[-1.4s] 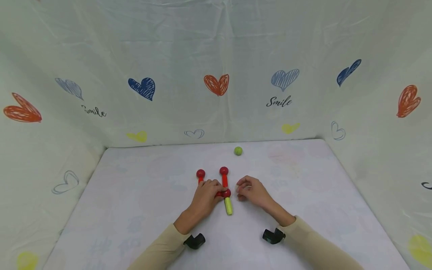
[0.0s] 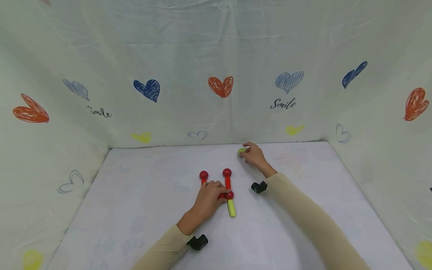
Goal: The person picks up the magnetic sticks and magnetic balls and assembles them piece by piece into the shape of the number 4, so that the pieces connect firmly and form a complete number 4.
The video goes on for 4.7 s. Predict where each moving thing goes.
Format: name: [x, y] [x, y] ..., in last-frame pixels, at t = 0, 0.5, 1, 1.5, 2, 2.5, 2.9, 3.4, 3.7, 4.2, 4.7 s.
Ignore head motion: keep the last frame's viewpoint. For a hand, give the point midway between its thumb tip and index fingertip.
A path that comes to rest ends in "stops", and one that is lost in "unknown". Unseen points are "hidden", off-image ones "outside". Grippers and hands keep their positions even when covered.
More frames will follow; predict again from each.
green magnetic ball: [242, 152] [241, 154] [241, 167] [244, 191] [241, 212] [238, 220] [236, 222] stops
right hand: [240, 150] [239, 153] [239, 168] [241, 193] [238, 214] [235, 223] [234, 223] [232, 222] [232, 221] [232, 220] [243, 205]

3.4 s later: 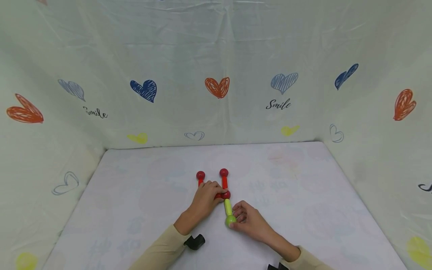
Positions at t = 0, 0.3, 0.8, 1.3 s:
right hand: [229, 221] [229, 221] [229, 220] [239, 205]

